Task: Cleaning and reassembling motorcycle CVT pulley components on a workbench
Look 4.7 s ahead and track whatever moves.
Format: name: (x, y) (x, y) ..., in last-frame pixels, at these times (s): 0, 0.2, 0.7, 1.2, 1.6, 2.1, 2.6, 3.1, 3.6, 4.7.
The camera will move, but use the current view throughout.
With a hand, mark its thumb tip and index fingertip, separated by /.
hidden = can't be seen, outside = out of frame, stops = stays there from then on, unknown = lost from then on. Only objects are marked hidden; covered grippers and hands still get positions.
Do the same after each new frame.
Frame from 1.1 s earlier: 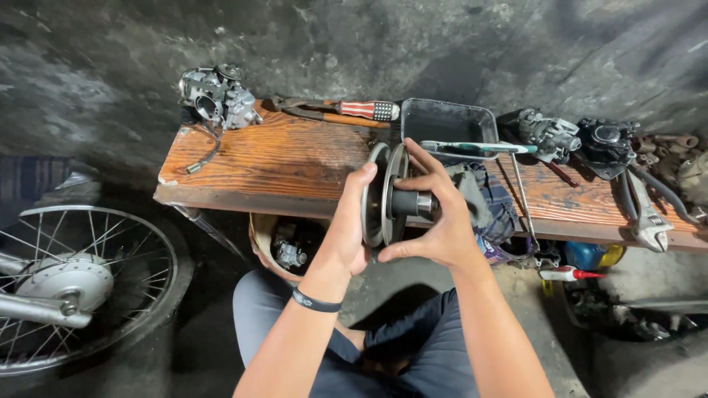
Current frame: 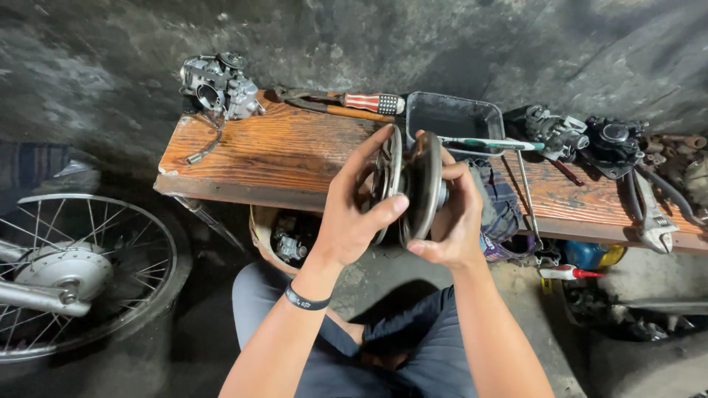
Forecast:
metal CVT pulley assembly: (407, 188) (406, 187) (404, 186) (404, 184) (395, 191) (412, 185) (398, 195) (407, 188) (398, 191) (350, 185)
left hand: (409, 204)/(390, 129) (401, 191)/(389, 136) (393, 179)/(384, 131) (390, 177)/(385, 133) (368, 151)/(398, 158) (412, 187)/(396, 131) (368, 146)/(408, 161) (396, 181)/(388, 137) (369, 164)/(381, 145) (314, 171)/(331, 150)
right hand: (407, 250)/(428, 179) (399, 253)/(424, 178) (395, 249)/(423, 176) (399, 238)/(423, 174) (373, 256)/(404, 179) (407, 242)/(432, 176) (379, 258)/(403, 187) (404, 240)/(423, 176) (380, 253)/(405, 177) (349, 211)/(357, 167)

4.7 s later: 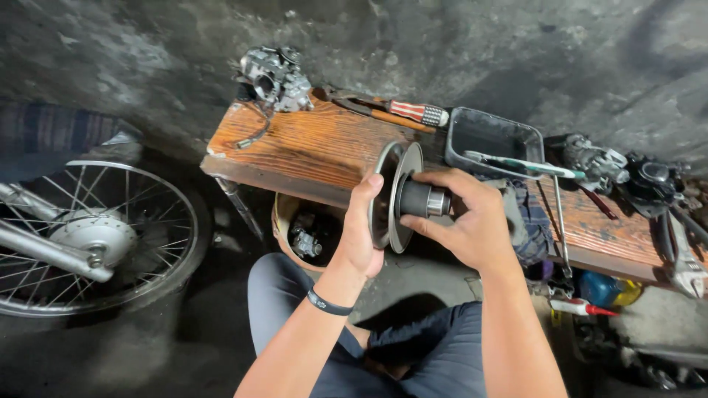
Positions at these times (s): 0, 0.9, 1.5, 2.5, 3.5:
metal CVT pulley assembly: (402, 197) (241, 181) (224, 163) (254, 144) (270, 138)
carburetor wire with connector: (260, 130) (260, 130) (295, 116) (304, 127) (339, 127)
left hand: (375, 178)/(389, 160) (197, 184)/(216, 159) (192, 167)/(196, 145) (214, 150)/(220, 136) (224, 138)/(211, 127)
right hand: (403, 224)/(418, 182) (310, 168)/(301, 144) (298, 126)/(297, 116) (297, 135)/(295, 125) (327, 126)/(325, 119)

